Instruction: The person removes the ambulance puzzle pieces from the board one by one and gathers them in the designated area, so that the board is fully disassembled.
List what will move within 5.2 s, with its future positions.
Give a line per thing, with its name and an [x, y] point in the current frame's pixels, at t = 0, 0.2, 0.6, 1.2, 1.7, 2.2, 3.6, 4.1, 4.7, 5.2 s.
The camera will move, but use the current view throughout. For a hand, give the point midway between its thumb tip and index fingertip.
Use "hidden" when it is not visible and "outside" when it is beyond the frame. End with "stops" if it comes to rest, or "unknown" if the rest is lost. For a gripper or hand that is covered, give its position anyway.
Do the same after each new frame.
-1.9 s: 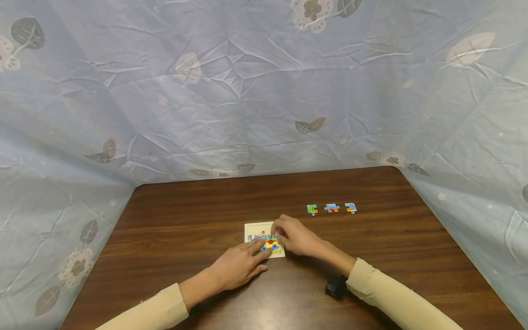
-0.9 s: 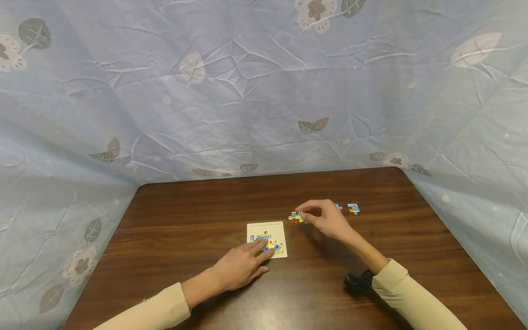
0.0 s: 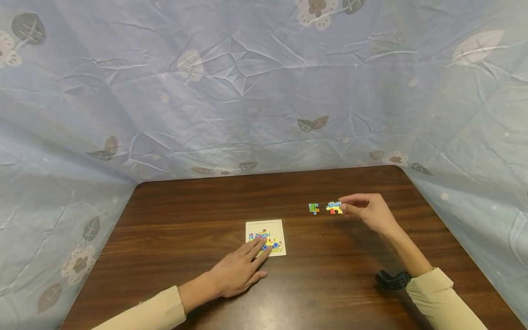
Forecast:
puzzle piece with red cross: [335, 209] [343, 211] [352, 219] [359, 221] stops
right hand: [338, 204] [346, 207] [354, 213] [362, 216] [361, 216] [360, 216] [362, 212] [325, 202] [273, 227] [265, 233]

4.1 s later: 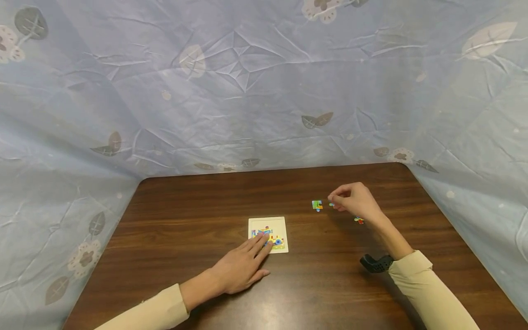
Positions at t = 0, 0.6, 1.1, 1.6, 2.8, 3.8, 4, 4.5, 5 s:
yellow puzzle piece with blue stripe: [267, 232] [267, 232] [267, 232] [267, 235] [266, 235] [293, 213] [301, 211] [322, 209] [337, 212]
right hand: [328, 199] [275, 225] [268, 230] [268, 229] [268, 229] [296, 209] [304, 207] [325, 204] [340, 206]

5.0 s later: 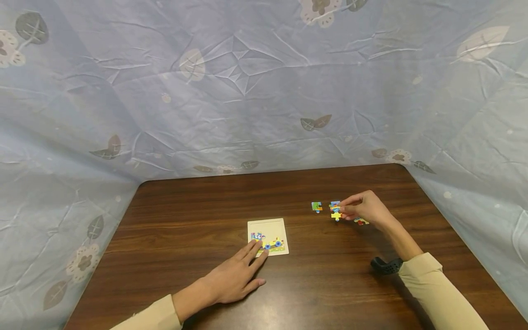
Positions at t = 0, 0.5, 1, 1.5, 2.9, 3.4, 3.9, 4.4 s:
yellow puzzle piece with blue stripe: [337, 213] [341, 218] [341, 218] [343, 219] [347, 224] stops
right hand: [339, 207] [343, 213] [344, 214] [344, 215] [344, 206] [312, 203] [279, 232] [267, 242]

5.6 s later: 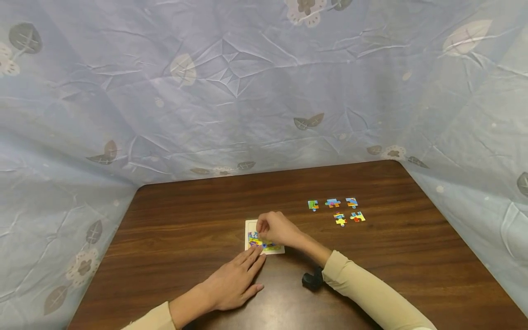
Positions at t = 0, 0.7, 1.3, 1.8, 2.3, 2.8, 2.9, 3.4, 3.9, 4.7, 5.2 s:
puzzle piece with ambulance windshield: [254, 236] [263, 220] [302, 212] [320, 214] [319, 218] stops
right hand: [258, 235] [268, 218] [306, 210] [323, 211] [322, 214] [320, 215] stops

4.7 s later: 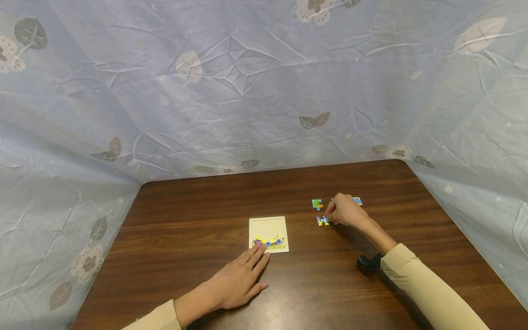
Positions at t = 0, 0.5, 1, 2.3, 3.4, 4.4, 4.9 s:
yellow-green corner puzzle piece with blue wheel: [280, 243] [280, 243] [280, 243] [281, 241] [318, 216] [372, 227] [373, 230]
right hand: [325, 218] [325, 218] [320, 208] [279, 242] [319, 212] [372, 222] [374, 227]

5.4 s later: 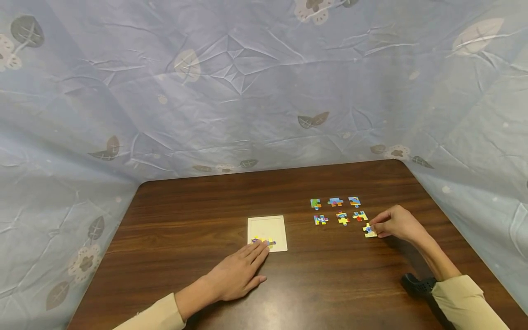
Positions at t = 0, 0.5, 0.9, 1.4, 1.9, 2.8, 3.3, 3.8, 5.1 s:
yellow edge puzzle piece with blue wheel: [269, 243] [269, 243] [269, 243] [269, 243] [269, 243] [269, 243] [268, 245] [267, 244] [277, 230]
right hand: [369, 227] [369, 228] [370, 229] [370, 229] [355, 203] [275, 234] [268, 244] [268, 244] [280, 226]

